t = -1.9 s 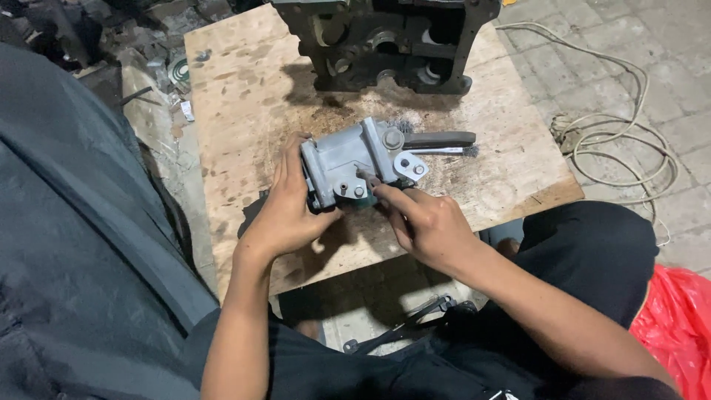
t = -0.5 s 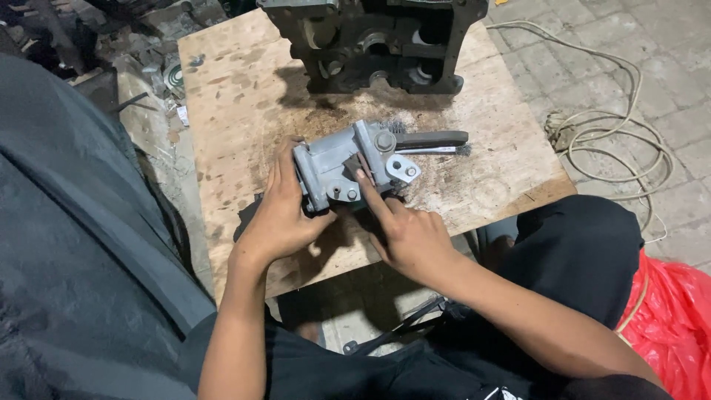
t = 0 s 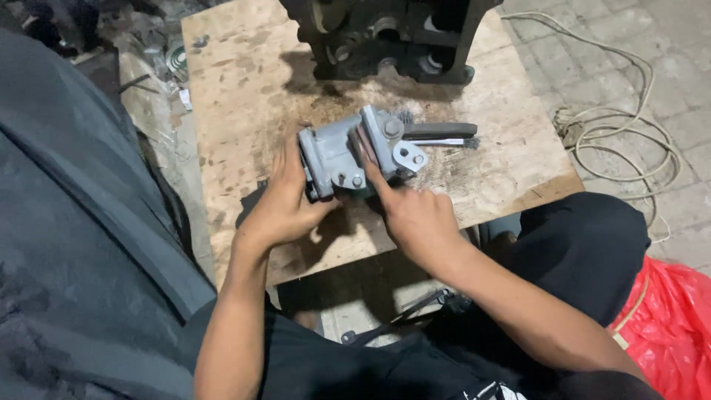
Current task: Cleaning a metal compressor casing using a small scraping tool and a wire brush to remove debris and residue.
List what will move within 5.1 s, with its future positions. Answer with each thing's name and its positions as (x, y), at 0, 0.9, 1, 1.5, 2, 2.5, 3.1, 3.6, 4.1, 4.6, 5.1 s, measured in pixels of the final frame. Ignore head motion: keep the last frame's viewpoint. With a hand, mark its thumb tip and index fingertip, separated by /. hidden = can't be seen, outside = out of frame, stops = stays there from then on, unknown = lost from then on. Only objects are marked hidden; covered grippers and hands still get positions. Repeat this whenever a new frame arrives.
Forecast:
gray metal compressor casing: (354, 153) (354, 156) (356, 158) (351, 158) (351, 158) (353, 160) (347, 155) (351, 157) (351, 157) (363, 168) (362, 171)
small dark flat scraping tool: (361, 143) (360, 147) (359, 144) (365, 167) (353, 155) (357, 164) (360, 148) (381, 200) (414, 216) (376, 204) (358, 186)
left hand: (334, 206)/(306, 130) (340, 205)/(313, 134) (340, 207)/(311, 131) (341, 205)/(310, 138) (335, 201)/(312, 137) (340, 200)/(318, 137) (344, 198)/(308, 133) (341, 203)/(311, 138) (340, 205)/(313, 137) (341, 216)/(329, 153) (343, 213)/(325, 152)
right hand: (397, 206)/(368, 159) (391, 200)/(364, 151) (395, 201)/(365, 149) (404, 222)/(372, 175) (387, 219)/(362, 166) (397, 212)/(362, 168) (392, 199)/(369, 150) (382, 217)/(369, 170) (430, 225)/(395, 201) (399, 237)/(370, 188) (395, 230)/(359, 166)

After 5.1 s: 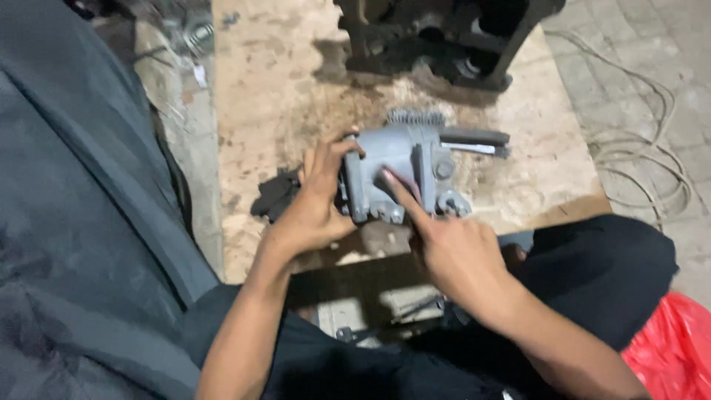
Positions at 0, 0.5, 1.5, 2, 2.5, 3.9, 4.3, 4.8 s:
gray metal compressor casing: (396, 173) (395, 174) (393, 176) (393, 175) (394, 178) (397, 175) (391, 183) (391, 192)
small dark flat scraping tool: (389, 189) (388, 195) (393, 227) (405, 225) (406, 229) (394, 171) (379, 154) (371, 169)
left hand: (369, 214)/(361, 149) (367, 216)/(363, 158) (365, 209)/(362, 160) (365, 212)/(361, 160) (364, 219)/(364, 161) (367, 223)/(369, 138) (361, 212)/(363, 132) (361, 211)/(359, 135)
right hand: (422, 238)/(393, 168) (388, 249)/(383, 182) (387, 255)/(372, 191) (396, 257)/(387, 193) (423, 261)/(401, 216) (411, 166)/(383, 112) (393, 164)/(384, 130) (369, 179)/(379, 156)

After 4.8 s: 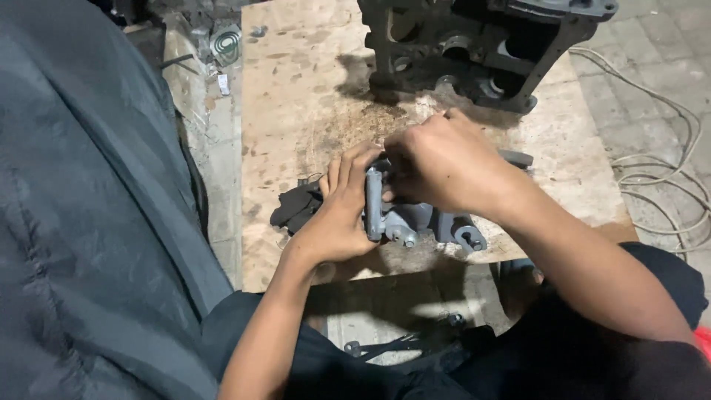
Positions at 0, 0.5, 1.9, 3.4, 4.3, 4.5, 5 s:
gray metal compressor casing: (413, 208) (415, 202) (414, 198) (399, 198) (394, 193) stops
small dark flat scraping tool: (393, 183) (399, 171) (394, 168) (402, 194) (405, 208) (402, 196) (402, 205)
left hand: (381, 226)/(384, 150) (397, 213)/(383, 147) (403, 230)/(383, 144) (390, 229)/(388, 153) (384, 220)/(385, 152) (389, 226)/(385, 150) (378, 225)/(388, 149)
right hand: (390, 194)/(401, 171) (405, 178)/(421, 160) (407, 161)/(408, 148) (397, 191)/(402, 177) (398, 223)/(394, 202) (402, 200)/(391, 181) (394, 212)/(391, 190)

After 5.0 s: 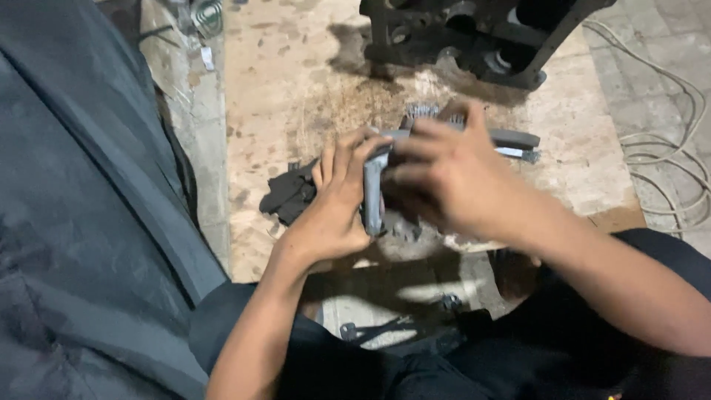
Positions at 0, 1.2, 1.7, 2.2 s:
gray metal compressor casing: (391, 184) (399, 181) (414, 186) (405, 190)
small dark flat scraping tool: (401, 198) (404, 208) (441, 172) (406, 185)
left hand: (375, 218)/(387, 138) (387, 221)/(384, 138) (395, 225)/(387, 143) (388, 222)/(387, 142)
right hand: (392, 205)/(389, 181) (424, 208)/(415, 192) (459, 178)/(419, 130) (413, 190)/(401, 176)

